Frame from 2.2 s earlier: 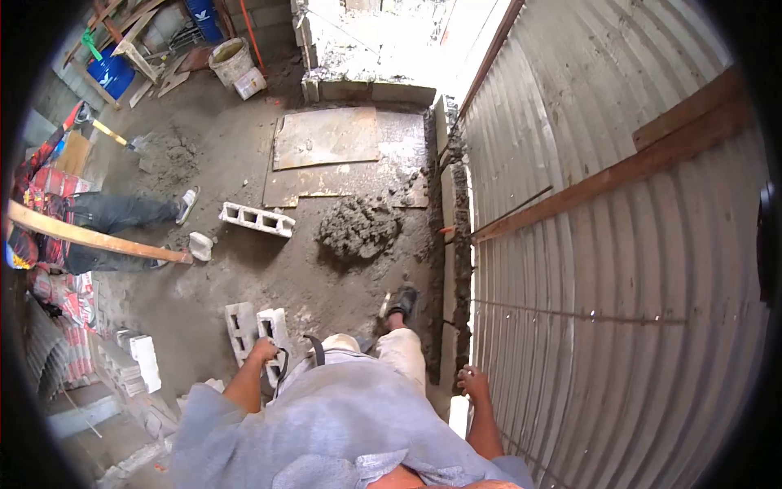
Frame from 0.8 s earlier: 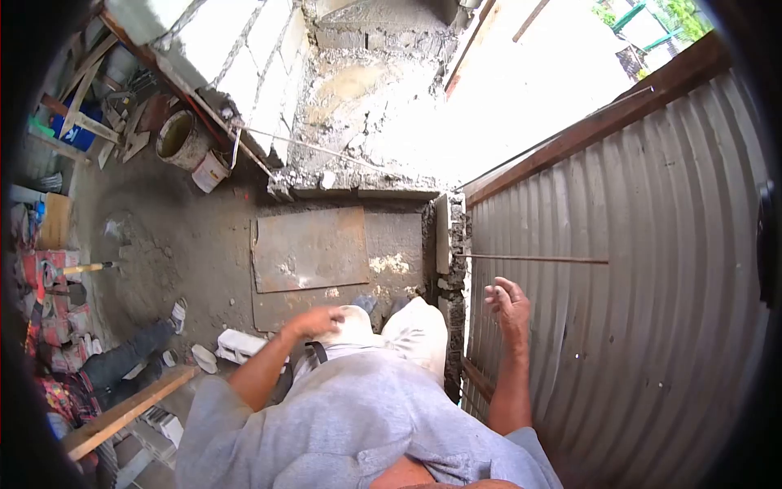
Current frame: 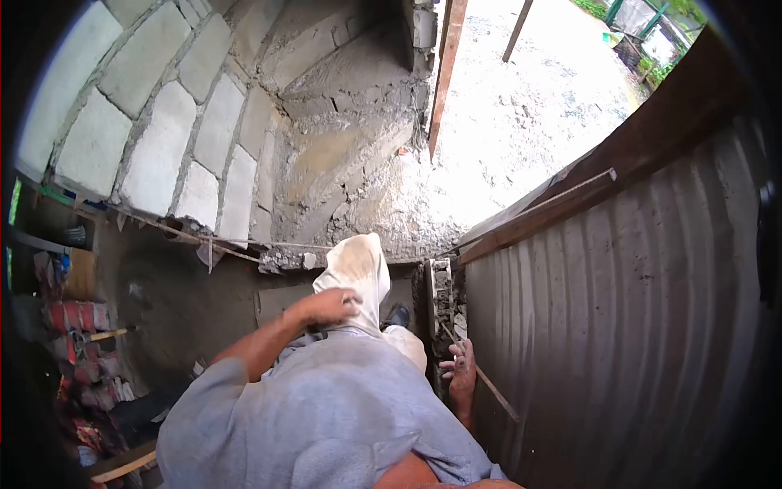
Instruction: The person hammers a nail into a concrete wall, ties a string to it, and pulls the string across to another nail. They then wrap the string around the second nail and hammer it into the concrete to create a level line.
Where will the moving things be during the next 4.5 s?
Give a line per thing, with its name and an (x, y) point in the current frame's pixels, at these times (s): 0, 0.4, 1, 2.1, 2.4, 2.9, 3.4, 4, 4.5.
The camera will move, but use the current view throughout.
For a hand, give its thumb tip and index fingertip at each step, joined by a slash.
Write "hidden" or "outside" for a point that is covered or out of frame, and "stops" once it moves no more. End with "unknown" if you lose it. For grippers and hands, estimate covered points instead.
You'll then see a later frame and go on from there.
left hand: (358, 311)/(360, 302) (400, 195)/(403, 193) (393, 91)/(393, 94) (410, 87)/(410, 90) (411, 86)/(413, 89) (407, 86)/(408, 90) (396, 95)/(397, 97) (398, 90)/(399, 92) (367, 146)/(364, 139)
right hand: (462, 355)/(467, 337) (460, 349)/(463, 335) (426, 162)/(426, 168) (421, 97)/(423, 101) (416, 118)/(420, 121) (412, 93)/(418, 102) (411, 90)/(410, 92) (409, 87)/(409, 89) (410, 86)/(409, 86)

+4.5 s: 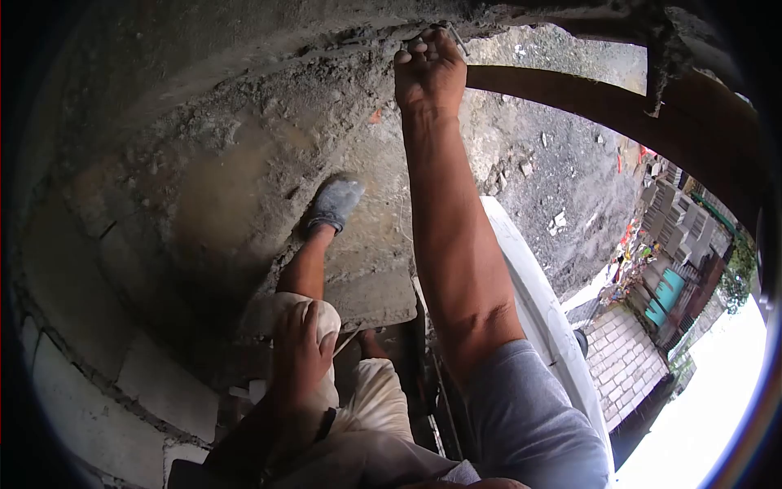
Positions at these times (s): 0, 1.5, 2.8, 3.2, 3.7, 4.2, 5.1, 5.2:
thin white string: (415, 51) (416, 131) (459, 74) (463, 66) (468, 71) (469, 67) (461, 171) (453, 121)
left hand: (334, 332)/(317, 303) (354, 325)/(337, 302) (462, 45)/(464, 47) (460, 44)/(460, 47) (462, 53)/(462, 55) (467, 50)/(460, 50) (443, 106)/(438, 103) (451, 107)/(447, 106)
right hand: (444, 29)/(439, 28) (456, 47)/(455, 47) (461, 65)/(455, 67) (459, 58)/(455, 57) (465, 62)/(458, 64) (482, 69)/(477, 72) (507, 124)/(499, 134) (471, 120)/(464, 127)

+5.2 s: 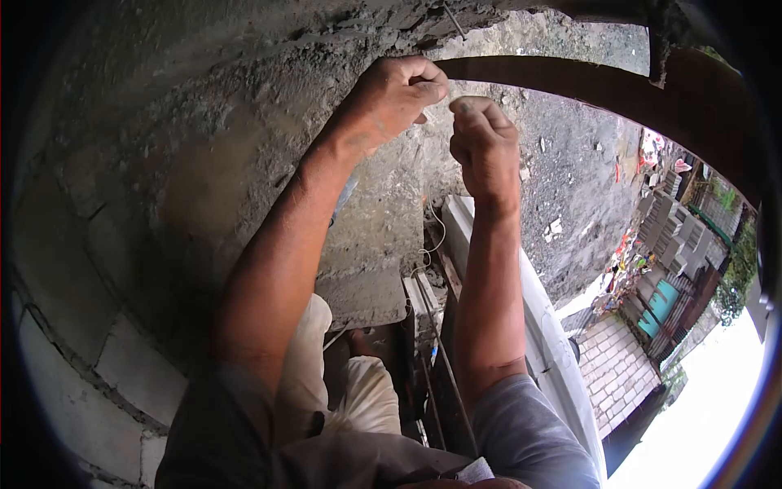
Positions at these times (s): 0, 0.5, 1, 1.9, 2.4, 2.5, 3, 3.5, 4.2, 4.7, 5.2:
thin white string: (446, 103) (445, 93) (451, 78) (466, 46) (461, 45) (462, 46) (455, 43) (403, 214) (425, 67) (440, 63) (442, 84)
left hand: (444, 87)/(441, 87) (449, 74)/(443, 74) (450, 79)/(455, 76) (458, 34)/(456, 39) (455, 44)/(452, 43) (458, 43)/(455, 42) (452, 32)/(447, 33) (444, 23)/(434, 26) (442, 16)/(418, 30) (429, 16)/(403, 34) (446, 19)/(434, 28)
right hand: (465, 100)/(458, 108) (478, 106)/(463, 99) (454, 73)/(447, 71) (474, 43)/(467, 36) (466, 49)/(461, 40) (469, 50)/(464, 41) (458, 42)/(447, 33) (407, 42)/(410, 32) (409, 60)/(394, 69) (441, 75)/(429, 94) (446, 101)/(427, 115)

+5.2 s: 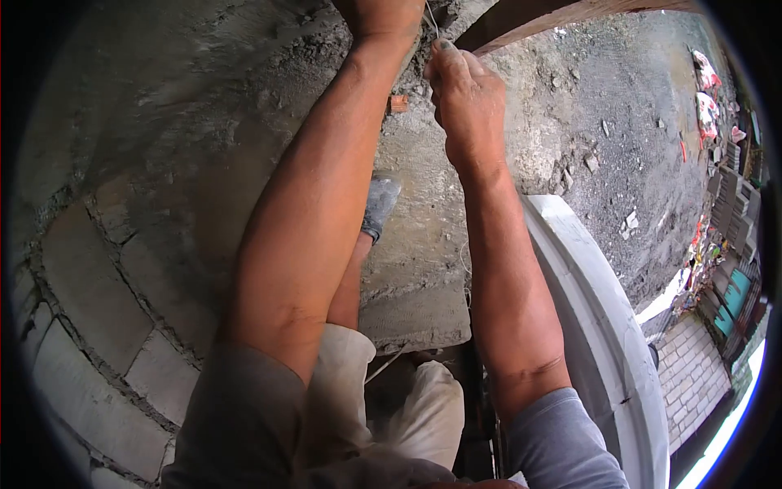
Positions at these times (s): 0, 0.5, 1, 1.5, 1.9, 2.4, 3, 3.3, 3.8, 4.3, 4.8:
thin white string: (434, 27) (425, 39) (461, 40) (440, 56) (411, 145) (483, 389) outside outside outside hidden hidden
left hand: outside outside outside outside outside (288, 325)/(278, 304) (506, 472)/(529, 454) outside outside outside outside
right hand: (443, 45)/(428, 72) (424, 66)/(419, 83) (481, 68)/(473, 86) (455, 90)/(448, 105) (412, 178)/(417, 185) (476, 461)/(477, 455) outside outside outside (347, 471)/(343, 467) (297, 469)/(295, 467)

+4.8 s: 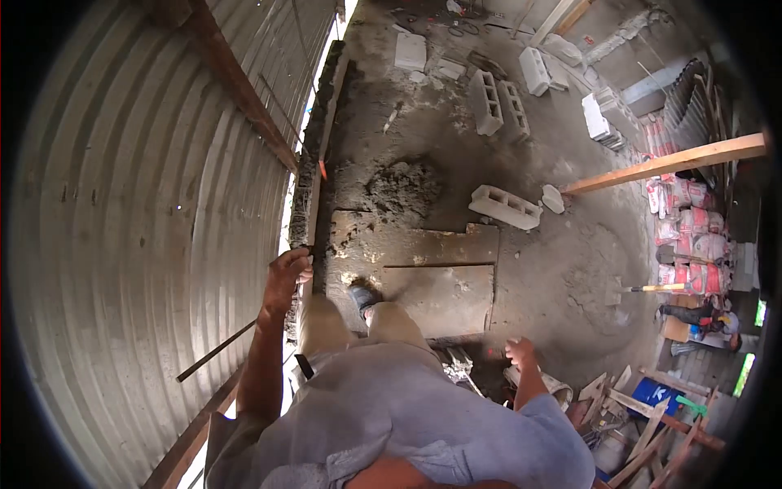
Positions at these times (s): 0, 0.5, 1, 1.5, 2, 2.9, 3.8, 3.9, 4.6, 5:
left hand: (305, 255)/(308, 250) (319, 181)/(320, 178) (336, 99)/(338, 103) (391, 28)/(388, 31) outside outside outside outside outside outside
right hand: (505, 337)/(503, 340) (479, 345)/(477, 345) (505, 182)/(504, 183) (546, 146)/(546, 151) (529, 43)/(527, 46) outside outside outside outside outside

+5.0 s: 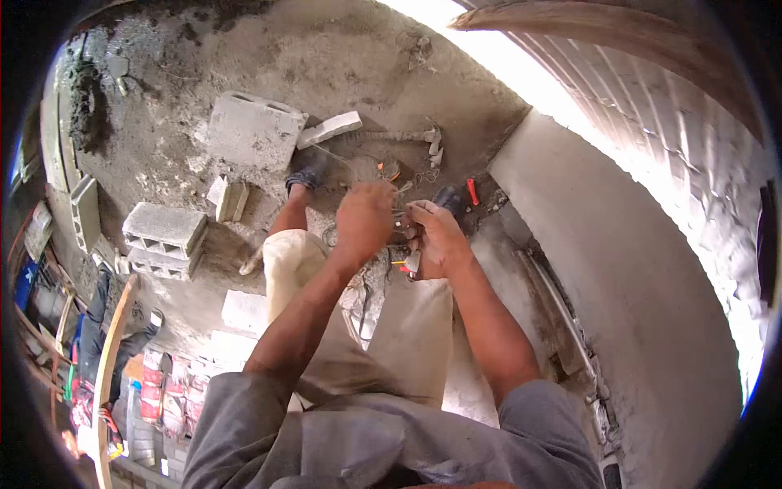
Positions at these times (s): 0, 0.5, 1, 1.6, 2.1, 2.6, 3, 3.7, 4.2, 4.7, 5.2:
thin white string: (342, 163) (343, 149) (326, 141) (342, 174) (395, 190) (488, 166) (523, 129) (547, 132) (542, 135) (567, 145) (566, 151)
claw hammer: (407, 136) (399, 135) (414, 127) (435, 230) (482, 262) (552, 276) (554, 302) (574, 295) (653, 228) (620, 199) (613, 196)
metal nail: hidden (340, 188) (343, 176) (410, 227) (456, 266) (546, 231) (594, 198) (599, 196) (598, 194) stops
left hand: (389, 197)/(390, 190) (342, 160)/(333, 151) (327, 172)/(305, 142) (399, 210)/(398, 205) (464, 239)/(461, 240) (552, 222)/(549, 220) (592, 190)/(594, 189) stops
right hand: (413, 199)/(410, 205) (408, 129)/(409, 133) (427, 115)/(425, 118) (412, 244)/(420, 238) (460, 269)/(465, 268) (539, 270)/(539, 269) (543, 299)/(544, 298) (558, 317)/(562, 308) (642, 254)/(651, 244) (623, 227)/(631, 193) (623, 224)/(626, 191)

